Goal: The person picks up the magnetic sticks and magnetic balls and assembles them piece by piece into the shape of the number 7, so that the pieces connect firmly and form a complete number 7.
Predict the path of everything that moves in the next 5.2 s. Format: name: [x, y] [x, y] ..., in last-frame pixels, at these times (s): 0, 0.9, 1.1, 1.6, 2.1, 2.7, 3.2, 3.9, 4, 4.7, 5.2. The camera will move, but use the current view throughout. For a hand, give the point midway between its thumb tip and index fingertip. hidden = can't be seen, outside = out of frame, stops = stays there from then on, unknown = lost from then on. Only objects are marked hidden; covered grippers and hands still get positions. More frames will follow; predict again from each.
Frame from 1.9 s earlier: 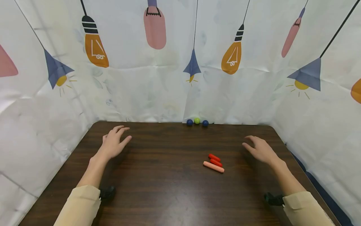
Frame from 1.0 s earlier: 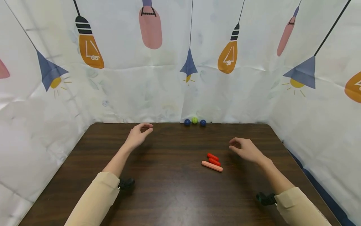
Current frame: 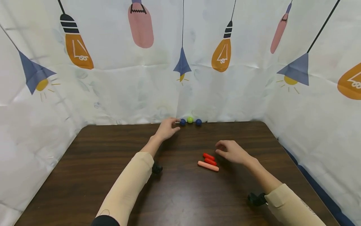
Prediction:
dark blue magnetic ball: [183, 122] [183, 122] [183, 122] [183, 122] [182, 127] [178, 133] [174, 140] [167, 147] stops
short red magnetic stick: [209, 156] [209, 156] [209, 156] [209, 156] [209, 156] [208, 155] [209, 156] [209, 155] [209, 155] [206, 153] [200, 149]
left hand: [174, 125] [178, 121] [178, 121] [178, 120] [177, 126] [173, 134] [168, 141] [161, 148] stops
right hand: [211, 151] [212, 152] [212, 153] [209, 156] [206, 157] [204, 157] [205, 157] [204, 157] [205, 157] [202, 155] [194, 153]

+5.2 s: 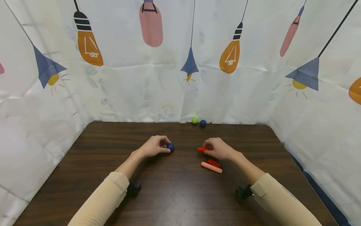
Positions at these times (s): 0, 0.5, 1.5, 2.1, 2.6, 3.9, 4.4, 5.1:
short red magnetic stick: [204, 149] [200, 149] [193, 149] [187, 147] [184, 146] stops
right hand: [198, 153] [194, 151] [187, 151] [181, 149] [178, 149] stops

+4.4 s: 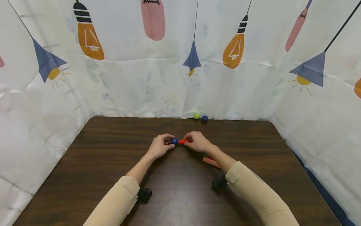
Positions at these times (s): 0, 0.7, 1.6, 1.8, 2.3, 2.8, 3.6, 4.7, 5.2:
right hand: [178, 144] [178, 143] [178, 144] [178, 144] [178, 144] [179, 142] [191, 130] [202, 120] [197, 119]

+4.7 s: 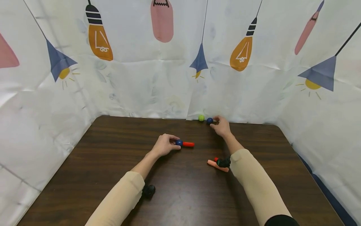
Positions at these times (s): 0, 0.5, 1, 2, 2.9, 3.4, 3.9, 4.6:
dark blue magnetic ball: [210, 121] [209, 121] [209, 122] [208, 128] [207, 132] [205, 135] [204, 138] [203, 140]
right hand: [207, 122] [203, 121] [203, 123] [201, 128] [201, 131] [199, 135] [198, 139] [196, 141]

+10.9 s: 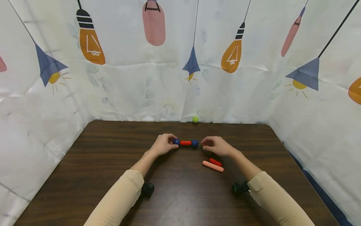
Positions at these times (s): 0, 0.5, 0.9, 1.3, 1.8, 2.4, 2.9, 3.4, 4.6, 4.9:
long peach magnetic stick: [213, 166] [213, 166] [213, 166] [213, 166] [213, 166] [213, 166] [209, 160] [207, 159] [200, 154] [198, 154]
right hand: [196, 147] [191, 141] [190, 142] [195, 144] [201, 157] [201, 165] [197, 159] [197, 159] [192, 150] [191, 151]

